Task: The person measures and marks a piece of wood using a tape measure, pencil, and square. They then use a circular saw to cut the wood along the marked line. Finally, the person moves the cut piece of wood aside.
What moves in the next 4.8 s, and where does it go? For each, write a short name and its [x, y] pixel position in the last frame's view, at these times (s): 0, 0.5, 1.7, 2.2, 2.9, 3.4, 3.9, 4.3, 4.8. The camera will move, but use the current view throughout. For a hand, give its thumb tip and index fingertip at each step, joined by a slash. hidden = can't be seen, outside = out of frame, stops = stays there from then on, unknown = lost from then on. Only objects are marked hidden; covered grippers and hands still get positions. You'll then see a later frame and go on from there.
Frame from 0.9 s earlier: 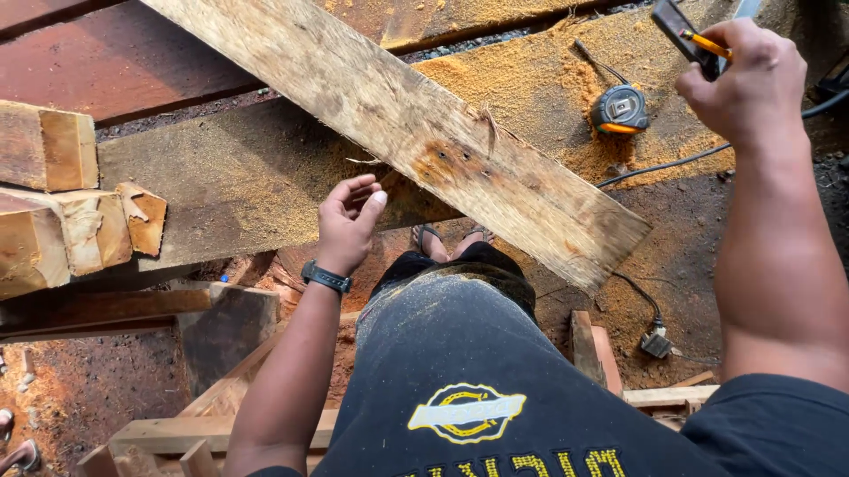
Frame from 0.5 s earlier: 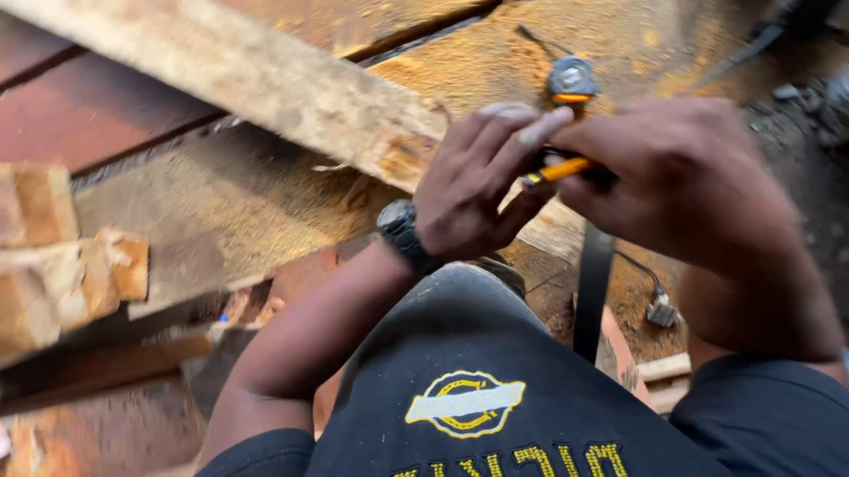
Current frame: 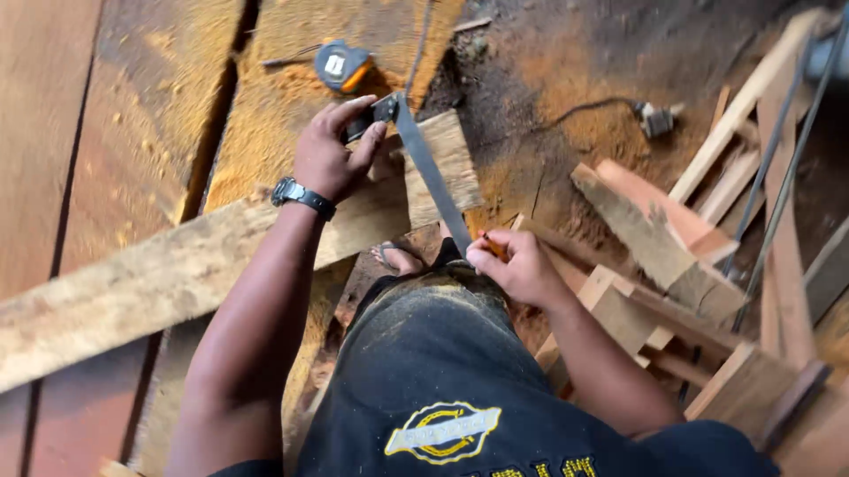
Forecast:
long pale wooden plank: [186, 272] [186, 272] [186, 272] [190, 344] [222, 390] [215, 465] outside outside outside
metal try square: [419, 152] [372, 193] [243, 88] stops
orange pencil: [494, 246] [594, 225] [331, 4] [331, 4] [331, 4] [331, 4] [331, 4] [331, 4] hidden
left hand: [381, 128]/[375, 101] [346, 122]/[331, 137] [295, 322]/[299, 311] [353, 315]/[375, 337] [338, 415]/[355, 410] [387, 470]/outside outside outside outside
right hand: [471, 254]/[470, 257] [569, 219]/[565, 247] [322, 64]/[354, 52] [419, 217]/[455, 212] [388, 347]/[410, 329] [419, 458]/[434, 419] [347, 473]/[363, 455] [97, 430]/[139, 387] outside/[61, 433]

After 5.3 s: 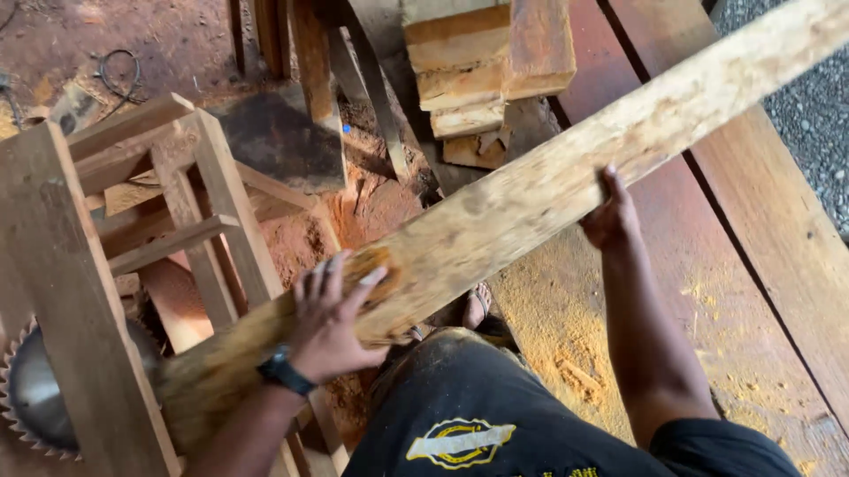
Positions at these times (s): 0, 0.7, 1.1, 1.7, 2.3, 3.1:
long pale wooden plank: [544, 186] [388, 276] [408, 267] [496, 268] [559, 257] [657, 280]
left hand: [379, 350]/[381, 266] [194, 346]/[156, 350] [309, 274]/[318, 283] [431, 267]/[448, 275] [398, 230]/[409, 230] [435, 238]/[433, 235]
right hand: [609, 162]/[597, 167] [425, 287]/[415, 286] [424, 299]/[427, 310] [695, 213]/[714, 227] [676, 227]/[689, 238] [725, 229]/[736, 246]

